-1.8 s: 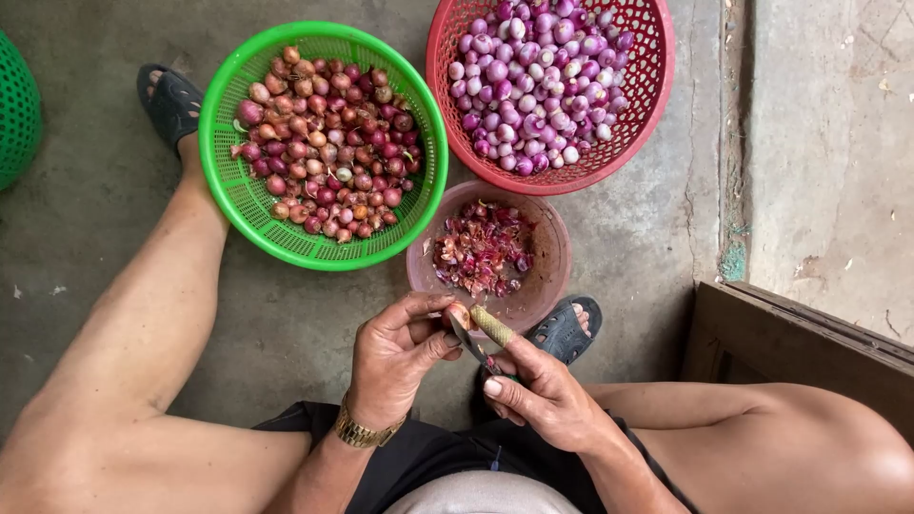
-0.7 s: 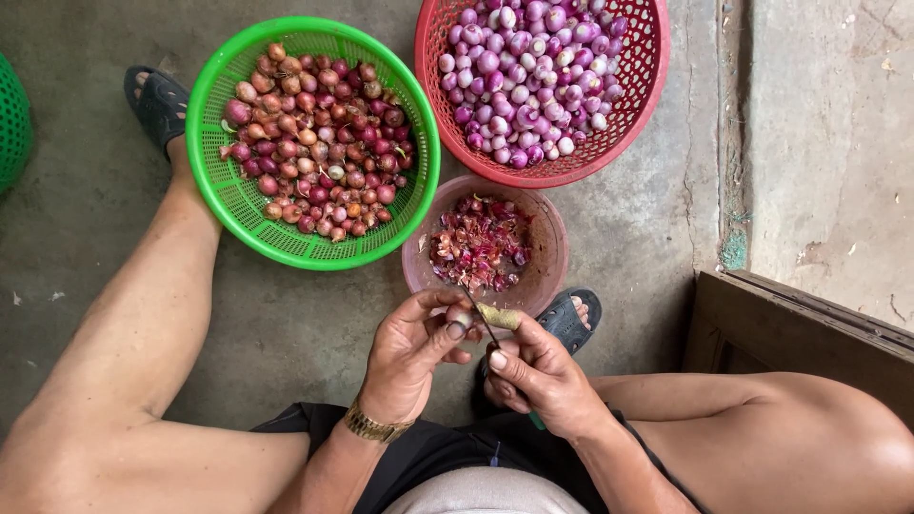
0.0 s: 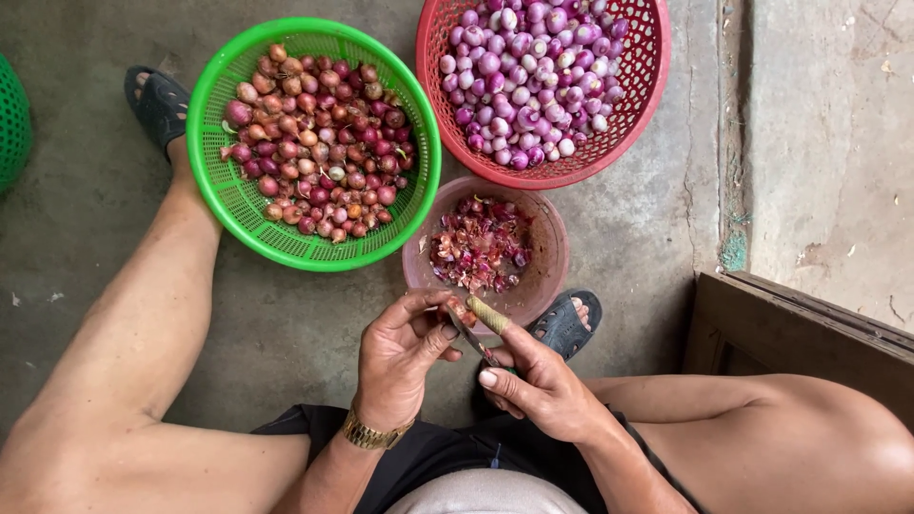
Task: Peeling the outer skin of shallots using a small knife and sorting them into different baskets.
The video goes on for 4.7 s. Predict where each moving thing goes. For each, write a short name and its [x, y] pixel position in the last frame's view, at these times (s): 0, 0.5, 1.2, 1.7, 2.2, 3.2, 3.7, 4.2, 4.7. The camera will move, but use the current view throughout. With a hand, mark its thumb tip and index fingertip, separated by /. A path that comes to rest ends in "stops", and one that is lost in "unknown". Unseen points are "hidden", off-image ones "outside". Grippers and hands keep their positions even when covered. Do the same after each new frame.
small knife with green handle: [487, 357] [498, 345] [506, 337] [500, 358] [499, 358] [492, 354] [503, 355] [499, 351] [514, 331]
shallot: [456, 313] [465, 323] [449, 303] [461, 322] [463, 319] [456, 326] [460, 319] [463, 327] [469, 327]
left hand: [452, 336]/[445, 293] [470, 348]/[460, 313] [450, 322]/[445, 287] [458, 333]/[462, 307] [465, 346]/[464, 294] [460, 349]/[453, 317] [460, 339]/[461, 302] [461, 342]/[460, 314] [457, 338]/[471, 305]
right hand: [484, 378]/[471, 308] [492, 358]/[476, 325] [503, 349]/[488, 290] [499, 373]/[476, 301] [498, 369]/[474, 300] [497, 379]/[470, 327] [503, 372]/[487, 299] [500, 372]/[475, 328] [511, 346]/[498, 297]

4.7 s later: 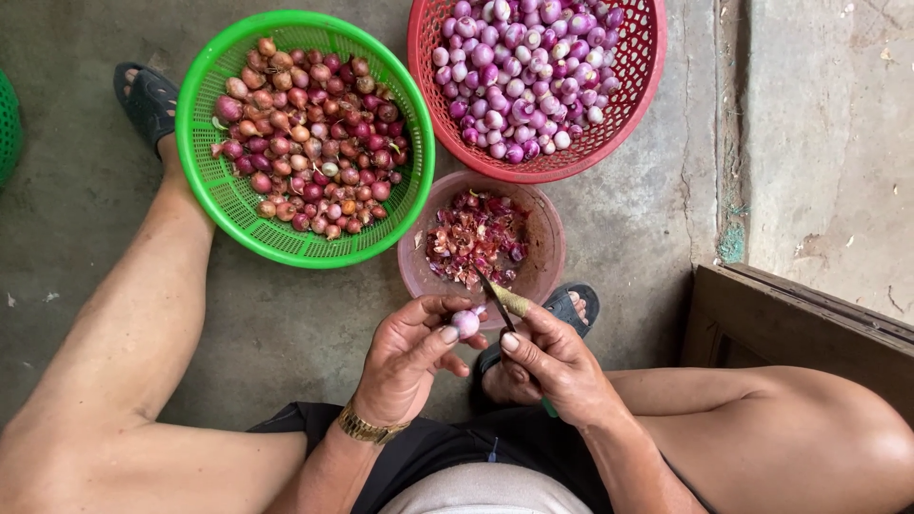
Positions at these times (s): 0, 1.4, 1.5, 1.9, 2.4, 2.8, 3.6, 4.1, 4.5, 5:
small knife with green handle: [510, 327] [512, 337] [509, 346] [492, 345] [483, 352] [486, 343] [492, 354] [487, 351] [502, 338] [501, 351]
shallot: hidden hidden hidden [452, 302] [450, 316] [458, 325] [456, 322] [456, 313] [466, 318] [458, 310]
left hand: [452, 336]/[466, 302] [383, 146]/[381, 132] [398, 170]/[401, 158] [452, 317]/[448, 288] [450, 336]/[441, 306] [466, 340]/[455, 320] [459, 334]/[452, 305] [455, 336]/[443, 305] [459, 335]/[456, 301] [457, 337]/[453, 291]
right hand: [507, 343]/[493, 293] [499, 322]/[502, 265] [498, 325]/[491, 272] [494, 354]/[469, 294] [484, 372]/[463, 311] [485, 359]/[468, 322] [489, 366]/[469, 305] [485, 375]/[465, 309] [498, 354]/[486, 307] [501, 367]/[478, 300]

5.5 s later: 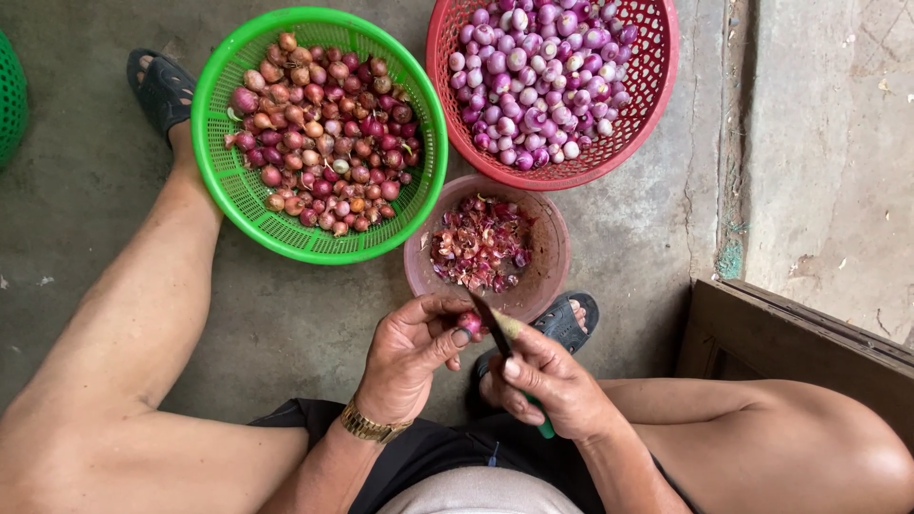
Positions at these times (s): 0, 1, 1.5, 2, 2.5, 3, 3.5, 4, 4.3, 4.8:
right hand: [507, 365]/[479, 316] [505, 377]/[477, 310] [501, 374]/[479, 320] [496, 380]/[478, 316] [510, 359]/[491, 314] [499, 366]/[479, 317] [498, 379]/[480, 307] [504, 360]/[489, 310] [505, 353]/[496, 289] [510, 361]/[494, 311]

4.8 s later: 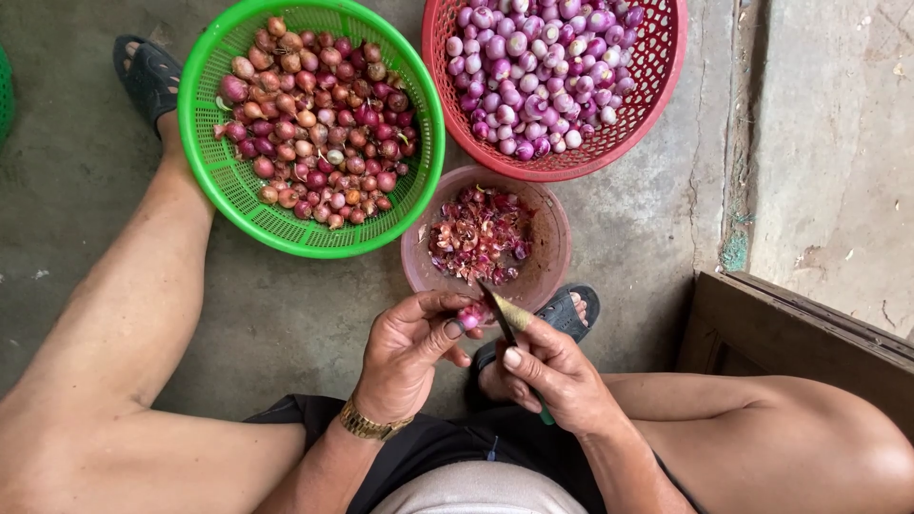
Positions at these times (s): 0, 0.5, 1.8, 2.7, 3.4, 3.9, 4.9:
small knife with green handle: [511, 341] [499, 352] [510, 340] [511, 340] [493, 353] [511, 341] [528, 311]
left hand: [459, 334]/[465, 304] [471, 343]/[461, 303] [464, 334]/[462, 297] [459, 334]/[466, 308] [465, 342]/[454, 309] [455, 333]/[465, 302] [333, 124]/[323, 112]
right hand: [509, 357]/[493, 305] [495, 373]/[476, 311] [507, 354]/[489, 307] [509, 354]/[489, 307] [496, 373]/[475, 317] [511, 355]/[488, 310] [504, 314]/[494, 287]

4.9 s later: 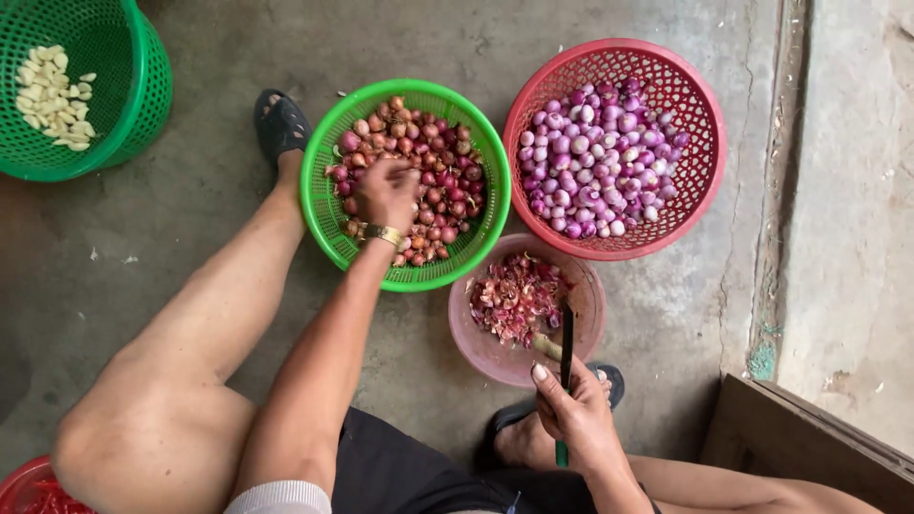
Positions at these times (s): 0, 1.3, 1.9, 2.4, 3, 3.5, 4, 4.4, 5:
small knife with green handle: [566, 374] [522, 415] [528, 408] [541, 396] [529, 406] [545, 393] [541, 411] [532, 409] [552, 400]
shallot: hidden [493, 371] [505, 384] [510, 372] [503, 362] [518, 379] [508, 369] [506, 366] [521, 371]
left hand: [412, 178]/[407, 167] [496, 397]/[494, 362] [511, 402]/[502, 380] [509, 391]/[509, 362] [504, 389]/[495, 351] [517, 396]/[512, 369] [512, 393]/[510, 353] [505, 392]/[502, 357] [514, 393]/[520, 352]
right hand: [543, 373]/[535, 346] [527, 436]/[511, 371] [532, 429]/[513, 376] [541, 405]/[528, 367] [530, 430]/[519, 366] [544, 404]/[533, 358] [540, 427]/[522, 368] [532, 433]/[517, 370] [549, 413]/[537, 362]

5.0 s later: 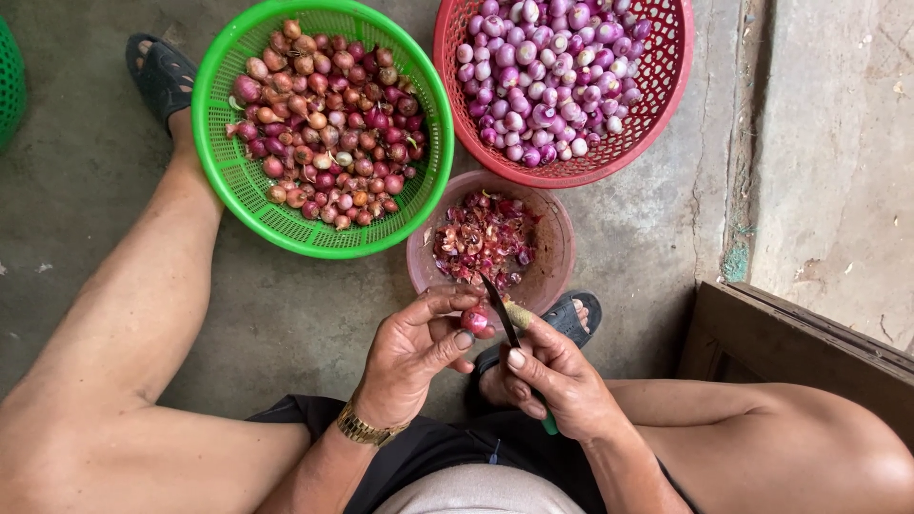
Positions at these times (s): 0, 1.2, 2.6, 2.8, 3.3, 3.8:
small knife with green handle: [514, 343] [516, 352] [513, 352] [506, 361] [506, 369] [513, 352]
right hand: [512, 356]/[497, 306] [516, 365]/[490, 300] [516, 361]/[482, 317] [508, 379]/[480, 315] [509, 387]/[480, 308] [516, 363]/[485, 319]

